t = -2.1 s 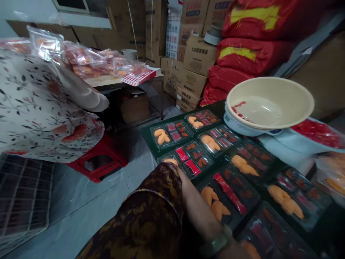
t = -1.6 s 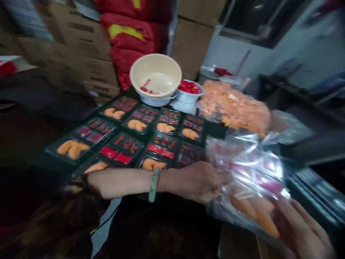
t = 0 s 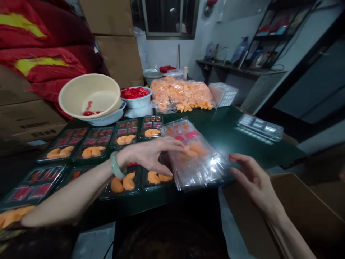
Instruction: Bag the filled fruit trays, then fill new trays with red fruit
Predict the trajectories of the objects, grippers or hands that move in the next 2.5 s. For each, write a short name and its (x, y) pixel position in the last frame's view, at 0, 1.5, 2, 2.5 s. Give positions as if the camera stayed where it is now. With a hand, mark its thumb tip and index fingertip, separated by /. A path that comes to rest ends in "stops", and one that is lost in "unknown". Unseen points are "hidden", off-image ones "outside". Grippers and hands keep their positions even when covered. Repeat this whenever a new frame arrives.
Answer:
stack of bagged fruit trays: (191, 153) hidden hidden (226, 134)

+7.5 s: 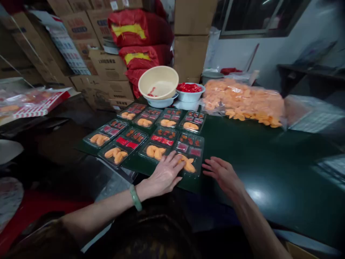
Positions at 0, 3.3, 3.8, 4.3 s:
right hand: (207, 160)/(209, 158) (100, 242)/(108, 239) (88, 229)/(93, 230) (109, 211)/(111, 208)

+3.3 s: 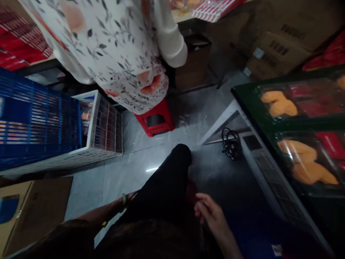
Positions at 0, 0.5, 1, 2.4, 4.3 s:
right hand: (198, 203)/(196, 198) (181, 160)/(181, 163) (183, 149)/(184, 147) (183, 138)/(184, 139) outside

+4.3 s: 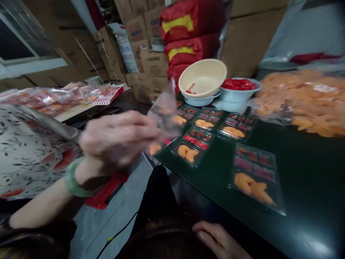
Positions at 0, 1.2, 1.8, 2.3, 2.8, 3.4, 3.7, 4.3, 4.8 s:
filled clear fruit tray: (255, 176) (255, 176) (255, 176) (262, 173) (309, 190) outside outside outside outside
clear plastic bag: (163, 119) (211, 189) (198, 156) (217, 147) (219, 143) (283, 186) (288, 194) (258, 175) (257, 173)
left hand: (140, 139)/(136, 134) (212, 183)/(206, 190) (188, 140)/(182, 144) (250, 160)/(247, 168) (262, 151)/(256, 157) (320, 214)/(301, 211) (320, 227)/(300, 221) (279, 208)/(282, 212) (291, 203)/(281, 207)
right hand: (200, 226)/(194, 227) (224, 176)/(229, 192) (217, 181)/(228, 197) (275, 174)/(285, 176) (324, 184)/(330, 188) outside outside outside/(306, 238) outside/(302, 221)

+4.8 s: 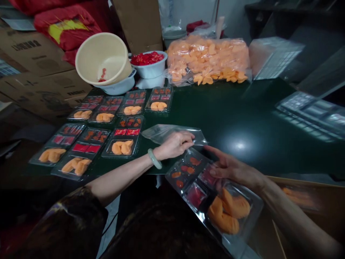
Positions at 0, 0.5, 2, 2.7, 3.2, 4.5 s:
filled clear fruit tray: (211, 193) (216, 190) (196, 172) (196, 169) (203, 138) (217, 106)
clear plastic bag: (172, 135) (179, 139) (184, 142) (187, 131) (203, 126) (218, 108)
left hand: (194, 143)/(191, 149) (203, 153)/(207, 156) (175, 163)/(188, 158) (177, 162)/(191, 158) (183, 147)/(201, 141) (167, 104)/(165, 101)
right hand: (212, 173)/(206, 149) (219, 171)/(215, 145) (212, 162)/(213, 156) (205, 203)/(191, 170) (200, 159)/(204, 149) (196, 119)/(195, 114)

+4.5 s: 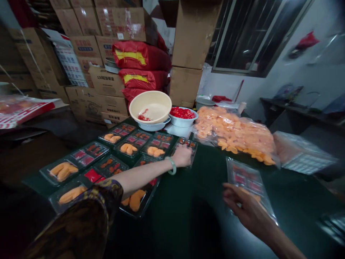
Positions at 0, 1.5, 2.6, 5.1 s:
filled clear fruit tray: (185, 151) (206, 208) (216, 249) (256, 195)
clear plastic bag: hidden (189, 143) (199, 176) (254, 195)
left hand: (193, 162)/(191, 156) (194, 162)/(190, 160) (203, 193)/(203, 195) (231, 214)/(226, 213)
right hand: (224, 197)/(222, 187) (215, 198)/(215, 203) (220, 220)/(220, 196) (260, 214)/(252, 209)

